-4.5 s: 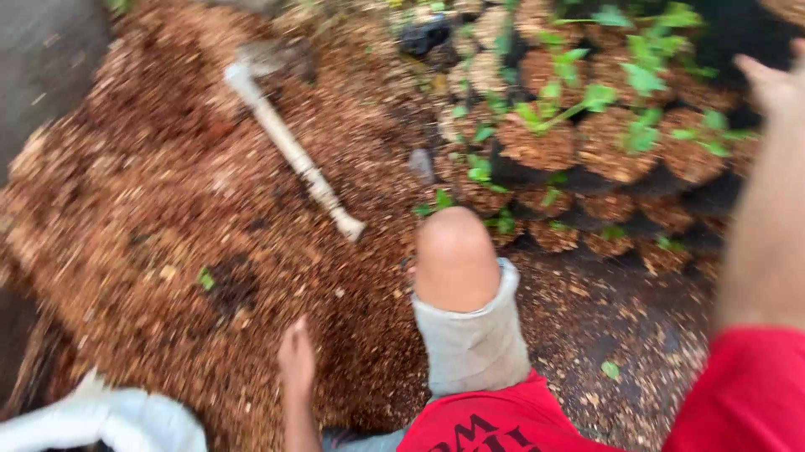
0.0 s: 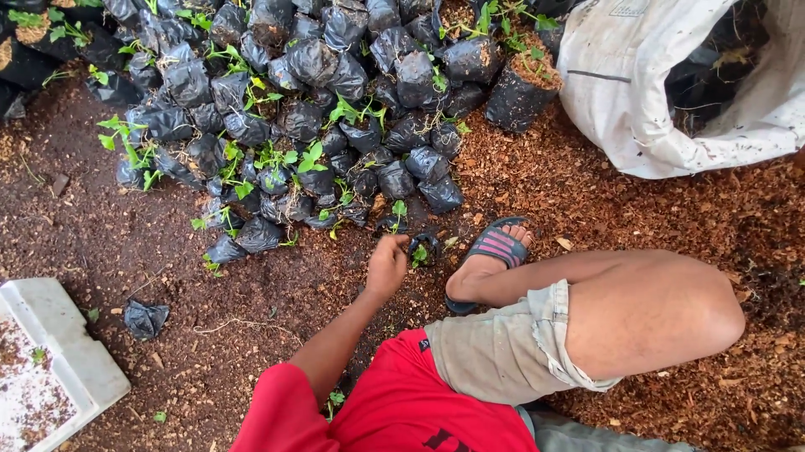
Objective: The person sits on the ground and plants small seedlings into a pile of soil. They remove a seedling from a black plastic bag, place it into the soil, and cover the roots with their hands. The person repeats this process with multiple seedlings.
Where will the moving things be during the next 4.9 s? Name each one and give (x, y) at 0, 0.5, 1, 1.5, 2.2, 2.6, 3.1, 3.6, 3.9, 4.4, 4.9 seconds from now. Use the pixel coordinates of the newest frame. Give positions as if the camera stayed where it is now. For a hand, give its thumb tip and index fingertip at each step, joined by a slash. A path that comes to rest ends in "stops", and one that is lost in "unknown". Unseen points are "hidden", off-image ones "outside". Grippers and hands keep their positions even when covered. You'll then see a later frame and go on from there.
green seedling with dark root ball: (357, 117) (361, 107) (362, 112) (522, 89) outside outside outside outside outside outside outside
small black plastic seedling bag: (361, 134) (361, 123) (359, 132) (503, 110) outside outside outside outside outside outside outside
left hand: (398, 250)/(405, 233) (381, 131)/(344, 127) (377, 132)/(348, 128) (502, 130)/(483, 100) outside outside outside outside outside outside outside

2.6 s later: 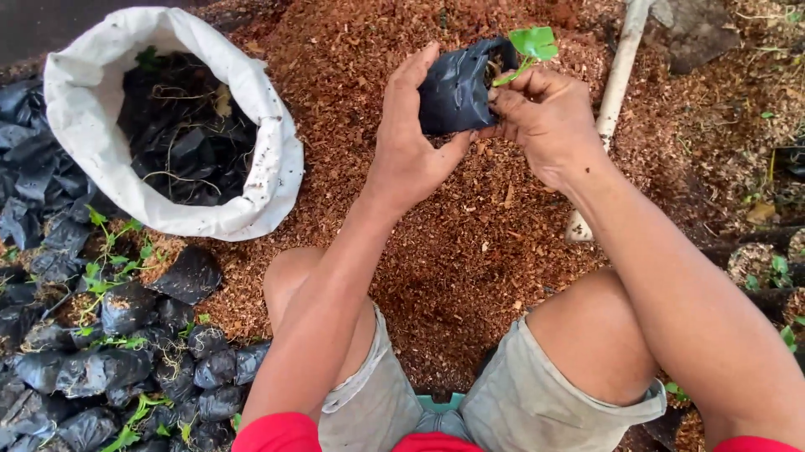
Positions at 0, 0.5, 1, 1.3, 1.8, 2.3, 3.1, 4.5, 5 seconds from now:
green seedling with dark root ball: (513, 69) (530, 64) (562, 47) (560, 42) (557, 52) (560, 54) (518, 109) (448, 111) (458, 114)
small black plastic seedling bag: (458, 90) (472, 90) (499, 79) (504, 87) (497, 94) (498, 98) (267, 56) stops
left hand: (469, 131)/(432, 49) (472, 133)/(431, 50) (454, 116)/(453, 72) (459, 118)/(447, 111) (444, 101)/(448, 103) (445, 119)/(448, 127) (459, 114)/(450, 102) (450, 110)/(450, 98) (449, 113)/(456, 100)
right hand: (496, 92)/(498, 89) (498, 99)/(498, 84) (534, 63)/(520, 67) (533, 70)/(516, 77) (534, 76)/(526, 74) (535, 89)/(532, 85) (536, 119)/(539, 125) (510, 123)/(504, 99) (509, 130)/(484, 94)

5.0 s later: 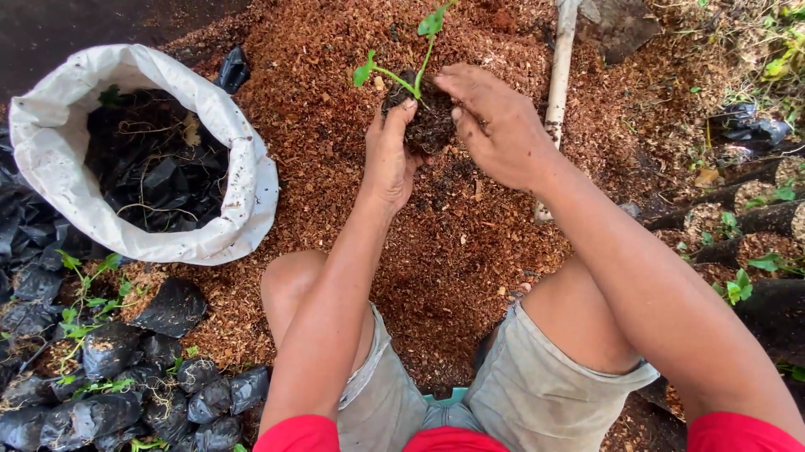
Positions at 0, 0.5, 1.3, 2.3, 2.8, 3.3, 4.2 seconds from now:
green seedling with dark root ball: (418, 103) (419, 101) (412, 100) (420, 109) (425, 112) (431, 116) (359, 141)
left hand: (411, 105)/(418, 96) (415, 109)/(403, 78) (414, 122)/(412, 79) (414, 129)/(415, 127) (417, 131)/(417, 132) (420, 126)/(430, 123) (290, 150)/(255, 138)
right hand: (467, 114)/(440, 84) (480, 127)/(445, 85) (484, 136)/(451, 80) (488, 107)/(473, 82) (565, 37)/(565, 35) (471, 137)/(453, 116) (360, 140)/(373, 151)

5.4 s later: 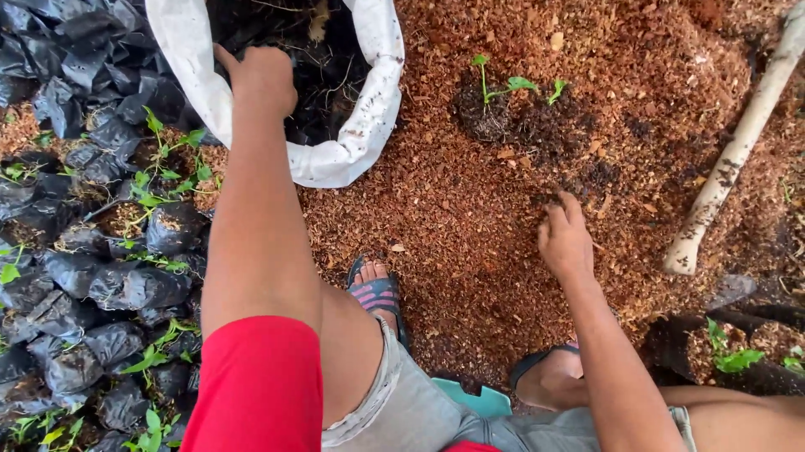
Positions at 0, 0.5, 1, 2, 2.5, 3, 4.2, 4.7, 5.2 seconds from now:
larger black plastic planting bag: hidden (281, 46) (398, 128) (497, 194) (403, 155) (458, 174) (504, 197) (542, 265) (559, 280)
left hand: (276, 86)/(273, 81) (215, 15)/outside (322, 39)/outside (466, 90)/(476, 47) (347, 53)/(367, 1) (431, 76)/(460, 50) (499, 145)/(507, 104) (571, 215)/(569, 167) (555, 230)/(549, 225)
right hand: (548, 223)/(551, 205) (558, 206)/(557, 189) (530, 241)/(526, 201) (523, 274)/(523, 263) (561, 313)/(550, 313) (760, 305)/(785, 299) outside (566, 298)/(571, 277) (619, 298)/(612, 266)

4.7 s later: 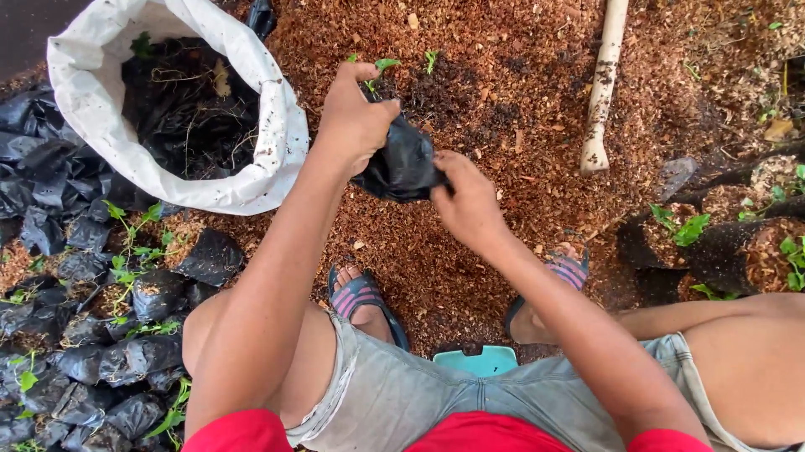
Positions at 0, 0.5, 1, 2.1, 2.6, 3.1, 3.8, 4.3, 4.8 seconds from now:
larger black plastic planting bag: (400, 163) (428, 174) (418, 170) (420, 181) (435, 170) (462, 212) (393, 215) (399, 188) (401, 187)
left hand: (390, 108)/(378, 74) (397, 130)/(395, 130) (393, 137)/(390, 150) (394, 156)/(399, 155) (413, 139)/(406, 138) (422, 209)/(434, 189) (374, 223)/(382, 203) (374, 205)/(384, 179) (378, 200)/(390, 174)
right hand: (438, 186)/(432, 166) (485, 171)/(468, 147) (433, 207)/(429, 177) (465, 181)/(458, 181) (463, 177)/(447, 173) (445, 222)/(447, 226) (508, 129)/(511, 124) (492, 121)/(498, 122) (503, 86)/(513, 79)

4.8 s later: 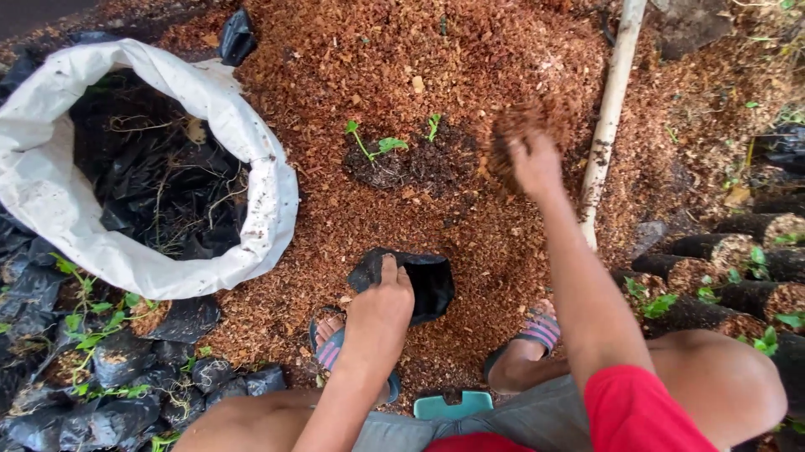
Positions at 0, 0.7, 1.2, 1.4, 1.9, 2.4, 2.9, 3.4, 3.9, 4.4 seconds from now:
larger black plastic planting bag: (410, 284) (427, 280) (436, 262) (425, 258) (420, 256) (422, 260) (426, 240) (429, 264) (421, 251) (425, 263)
left hand: (384, 301)/(397, 267) (397, 281)/(401, 263) (398, 278)/(405, 242) (395, 284)/(394, 240) (399, 285)/(395, 239) (398, 284)/(396, 236) (399, 291)/(398, 238) (399, 273)/(397, 234) (396, 266)/(394, 243) (401, 265)/(404, 238)
right hand: (511, 146)/(521, 136) (451, 219)/(458, 195) (452, 294)/(466, 251) (468, 280)/(470, 251) (463, 257)/(472, 212) (431, 264)/(428, 257) (421, 251)/(410, 227) (480, 248)/(476, 229) (461, 289)/(476, 260) (475, 286)/(483, 273)

